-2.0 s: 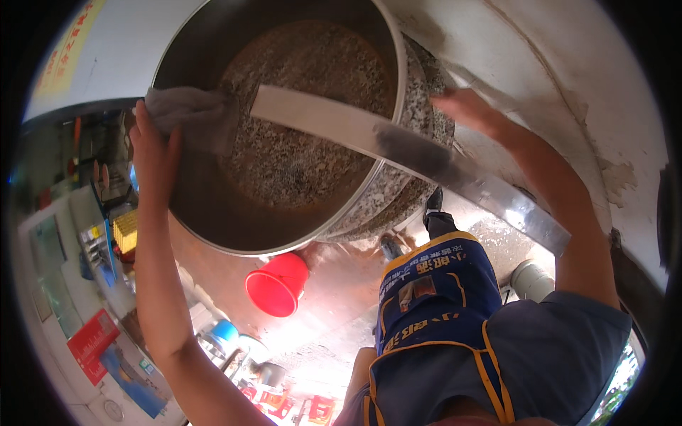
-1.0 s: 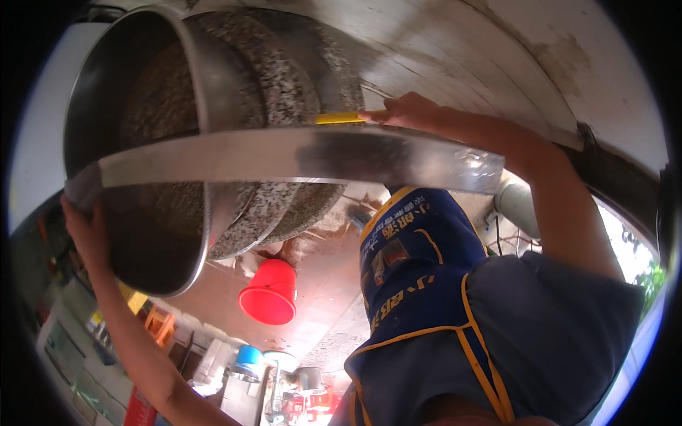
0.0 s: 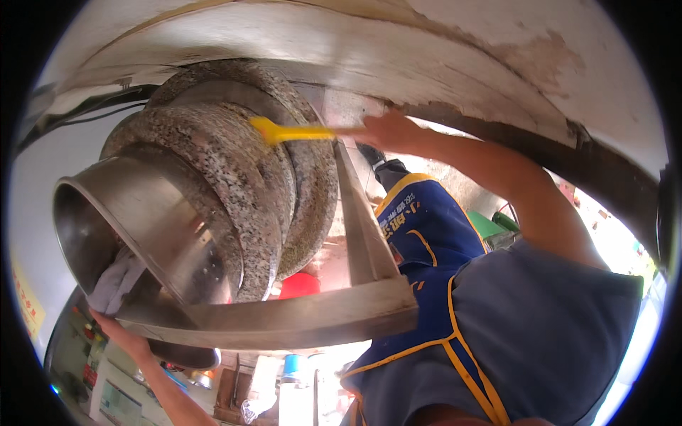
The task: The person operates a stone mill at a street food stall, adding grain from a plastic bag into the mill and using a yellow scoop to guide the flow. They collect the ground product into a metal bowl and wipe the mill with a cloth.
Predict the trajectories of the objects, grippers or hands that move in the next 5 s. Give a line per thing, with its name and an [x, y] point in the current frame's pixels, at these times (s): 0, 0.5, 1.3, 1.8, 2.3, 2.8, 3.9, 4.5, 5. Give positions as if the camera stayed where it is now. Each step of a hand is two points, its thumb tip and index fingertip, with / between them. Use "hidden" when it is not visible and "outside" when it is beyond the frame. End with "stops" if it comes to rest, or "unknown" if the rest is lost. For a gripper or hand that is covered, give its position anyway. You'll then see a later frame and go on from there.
yellow long-handled brush: [314, 133] [348, 133] [407, 137] [300, 141] [301, 217] [301, 165] [325, 220] [306, 173] [316, 250]
left hand: [119, 302]/[90, 300] [119, 297]/[90, 301] [108, 271]/[80, 275] [101, 266]/[74, 271] [100, 274]/[75, 279] [93, 271]/[70, 269] [92, 275]/[73, 272] [91, 261]/[73, 252] [95, 251]/[73, 250]
right hand: [361, 138]/[336, 134] [238, 106]/[227, 107] [422, 177]/[424, 156] [316, 161]/[306, 144] [324, 211]/[293, 209] [328, 191]/[301, 176] [354, 247]/[341, 231] [317, 209]/[317, 196] [323, 282]/[324, 263]

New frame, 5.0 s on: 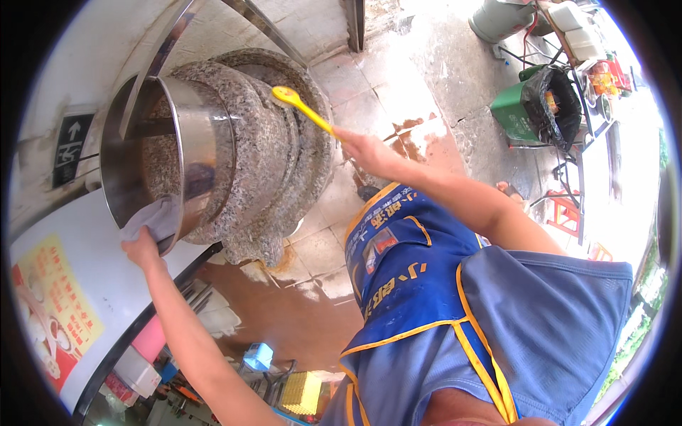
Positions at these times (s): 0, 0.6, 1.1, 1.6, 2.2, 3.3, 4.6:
yellow long-handled brush: [314, 116] [314, 164] [302, 185] [312, 172] [318, 164] [222, 223] hidden
left hand: [142, 226]/[125, 239] [141, 235]/[124, 249] [142, 236]/[126, 249] [142, 227]/[127, 239] [209, 272]/[196, 259] [223, 229]/[218, 216] [205, 185]/[207, 182]
right hand: [346, 147]/[337, 132] [330, 167]/[306, 160] [325, 179]/[295, 177] [330, 175]/[306, 171] [321, 176]/[309, 157] [195, 297]/[185, 288] [154, 210]/[159, 201]

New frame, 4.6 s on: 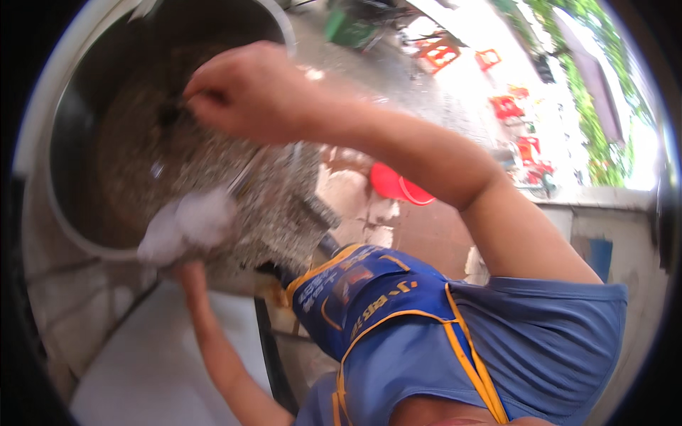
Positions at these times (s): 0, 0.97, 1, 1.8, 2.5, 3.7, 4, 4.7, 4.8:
yellow long-handled brush: hidden [222, 262] [227, 261] [170, 248] [254, 267] [169, 269] [140, 224] [153, 238] [156, 252]
left hand: [194, 253]/[194, 251] [246, 285]/[229, 281] [258, 288]/[238, 284] [183, 260]/[174, 254] [277, 292]/[258, 288] [173, 287]/[169, 292] [142, 245]/[136, 247] [153, 251]/[146, 256] [154, 274]/[149, 280]
right hand: [202, 104]/[202, 102] [219, 82]/[219, 72] [221, 81]/[222, 71] [209, 88]/[207, 79] [191, 89]/[201, 83] [260, 76]/[256, 74] [284, 79]/[272, 75] [282, 70]/[272, 65] [289, 71]/[278, 65]

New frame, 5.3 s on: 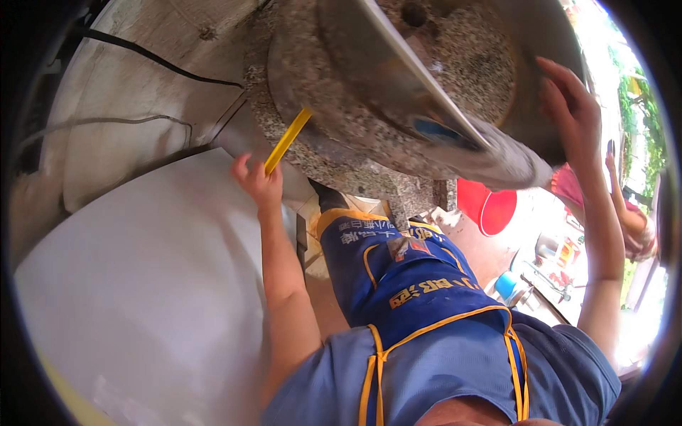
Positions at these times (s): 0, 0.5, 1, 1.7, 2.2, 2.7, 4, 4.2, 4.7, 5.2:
yellow long-handled brush: [285, 143] [318, 159] [342, 174] [437, 216] [431, 205] [429, 206] [423, 231] [431, 242] [406, 254] [433, 264]
left hand: [273, 161]/[264, 168] [325, 165]/[318, 175] [355, 204]/[343, 214] [450, 245]/[452, 241] [358, 285]/[358, 281] [344, 320]/[346, 320] [347, 316]/[347, 315] stops
right hand: [545, 87]/[539, 64] [538, 70]/[530, 34] [535, 80]/[527, 49] [436, 245]/[438, 216] [429, 225]/[435, 208] [429, 219]/[432, 205] [427, 250]/[429, 235] [431, 259]/[433, 242] [408, 247]/[406, 251] [438, 263]/[433, 265]

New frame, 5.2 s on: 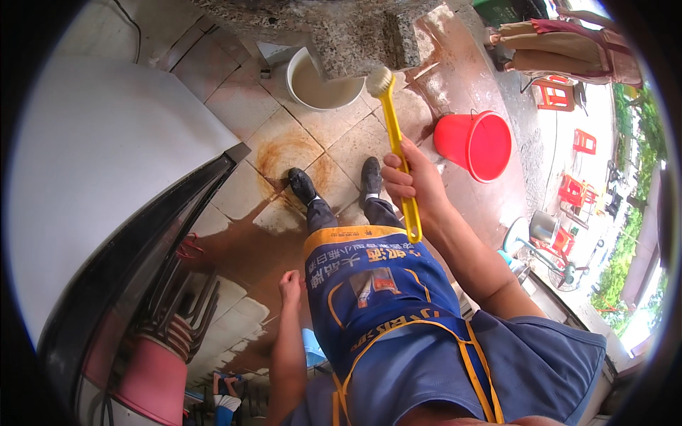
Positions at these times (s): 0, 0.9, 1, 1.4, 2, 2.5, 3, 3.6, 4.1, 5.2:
yellow long-handled brush: [396, 147] [445, 53] [408, 29] stops
white plastic bucket: [324, 81] [324, 81] [324, 81] [331, 91] [314, 197] [317, 204] [265, 1] outside [295, 163] [341, 85]
left hand: [296, 270]/[298, 270] [292, 149]/[292, 152] [295, 125]/[296, 128] [304, 105]/[297, 104] [286, 233]/[275, 227] [267, 258]/[264, 253] outside unknown
right hand: [405, 141]/[395, 143] [431, 45]/[417, 29] [451, 87]/[441, 71] [431, 242]/[427, 237] [470, 206]/[463, 201] [396, 158]/[385, 129] [307, 15]/[292, 32] outside/[263, 4] [347, 116]/[324, 99] [455, 62]/[444, 35]

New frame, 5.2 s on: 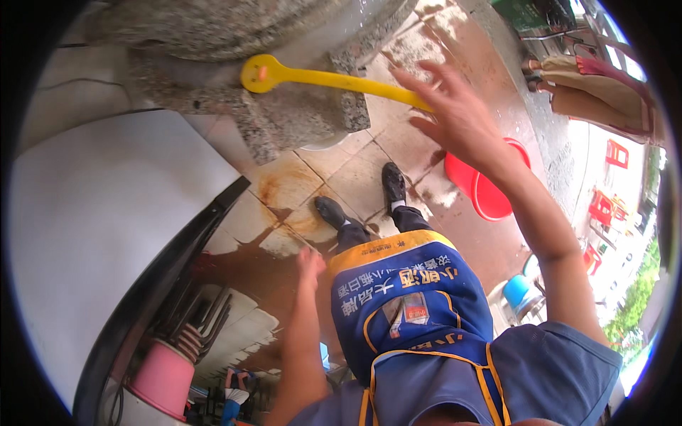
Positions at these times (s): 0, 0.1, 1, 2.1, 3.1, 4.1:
yellow long-handled brush: [346, 82] [328, 77] [318, 121] [335, 145] [330, 142] [329, 146]
left hand: [316, 250]/[310, 247] [312, 295]/[309, 292] [267, 327]/[267, 324] [277, 329]/[277, 325] stops
right hand: [426, 108]/[400, 74] [397, 111]/[363, 84] [350, 164]/[342, 135] [365, 184]/[359, 160] [363, 177]/[357, 153] [361, 180]/[352, 158]

